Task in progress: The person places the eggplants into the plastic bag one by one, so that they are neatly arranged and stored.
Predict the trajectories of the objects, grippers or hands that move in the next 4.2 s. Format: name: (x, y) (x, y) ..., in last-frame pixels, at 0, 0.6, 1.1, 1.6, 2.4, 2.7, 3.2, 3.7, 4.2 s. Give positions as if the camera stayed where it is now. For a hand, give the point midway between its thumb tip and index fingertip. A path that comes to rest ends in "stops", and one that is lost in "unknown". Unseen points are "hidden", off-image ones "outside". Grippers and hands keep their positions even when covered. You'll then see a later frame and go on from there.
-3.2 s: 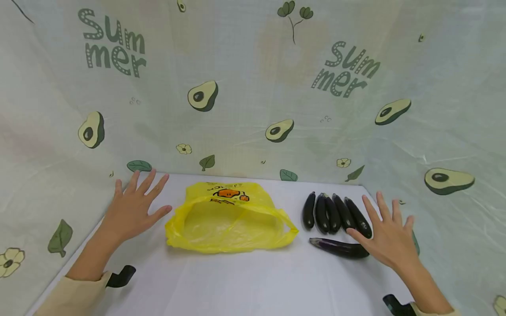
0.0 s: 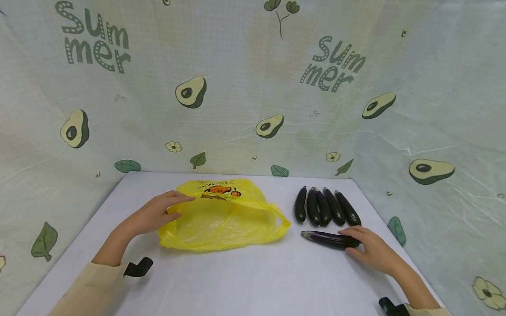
dark purple eggplant: (330, 241) (330, 240) (329, 241) (330, 229) (308, 224) (297, 226) (288, 225) (277, 220) (271, 217)
left hand: (185, 210) (184, 210) (185, 212) (188, 213) (192, 219) stops
right hand: (346, 245) (347, 246) (346, 247) (345, 238) (321, 236) (309, 237) (297, 235) (285, 229) (278, 225)

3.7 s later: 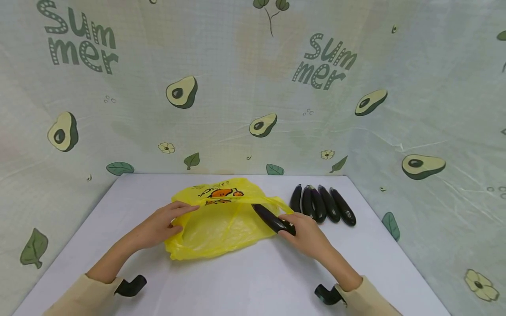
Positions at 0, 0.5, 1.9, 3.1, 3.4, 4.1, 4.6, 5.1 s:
dark purple eggplant: (271, 219) (265, 217) (263, 214) stops
right hand: (280, 228) (273, 225) (270, 222) (269, 218) (269, 217) (269, 216) (275, 218) (303, 208)

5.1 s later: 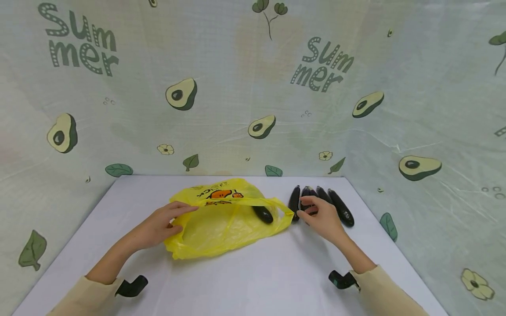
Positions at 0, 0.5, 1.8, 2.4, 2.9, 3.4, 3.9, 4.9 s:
dark purple eggplant: (342, 207) (342, 207) (341, 207) (340, 207) (340, 207) (339, 204) (330, 200) (314, 200)
right hand: (302, 209) (336, 203) (348, 211) (349, 213) (351, 213) (350, 210) (340, 206) (325, 208)

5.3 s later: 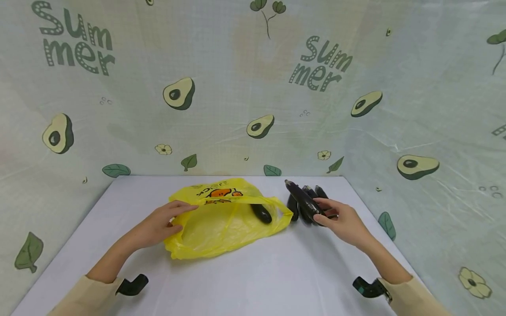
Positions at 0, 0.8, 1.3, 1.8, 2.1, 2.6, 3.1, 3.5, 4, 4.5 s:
dark purple eggplant: (305, 202) (294, 208) (289, 208) (284, 213) (280, 217) (275, 222) (268, 225) (267, 223) (260, 220) (256, 216)
right hand: (317, 211) (306, 217) (302, 218) (296, 223) (292, 227) (286, 232) (280, 236) (277, 233) (269, 231) (262, 226)

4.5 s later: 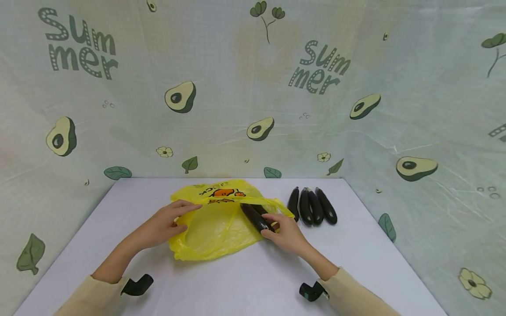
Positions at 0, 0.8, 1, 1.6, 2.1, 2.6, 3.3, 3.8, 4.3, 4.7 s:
right hand: (263, 227) (261, 226) (261, 226) (262, 227) (262, 225) (261, 223) (260, 222) (260, 220) (262, 222) (275, 216)

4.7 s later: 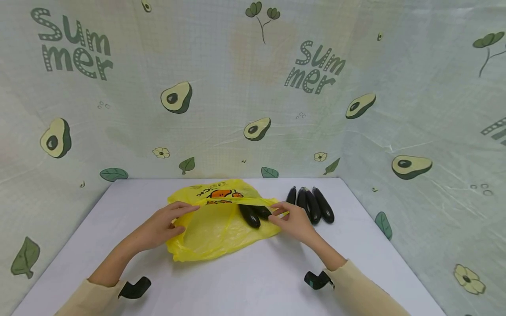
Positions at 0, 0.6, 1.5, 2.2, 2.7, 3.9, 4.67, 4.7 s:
right hand: (272, 216) (313, 201) (331, 204) stops

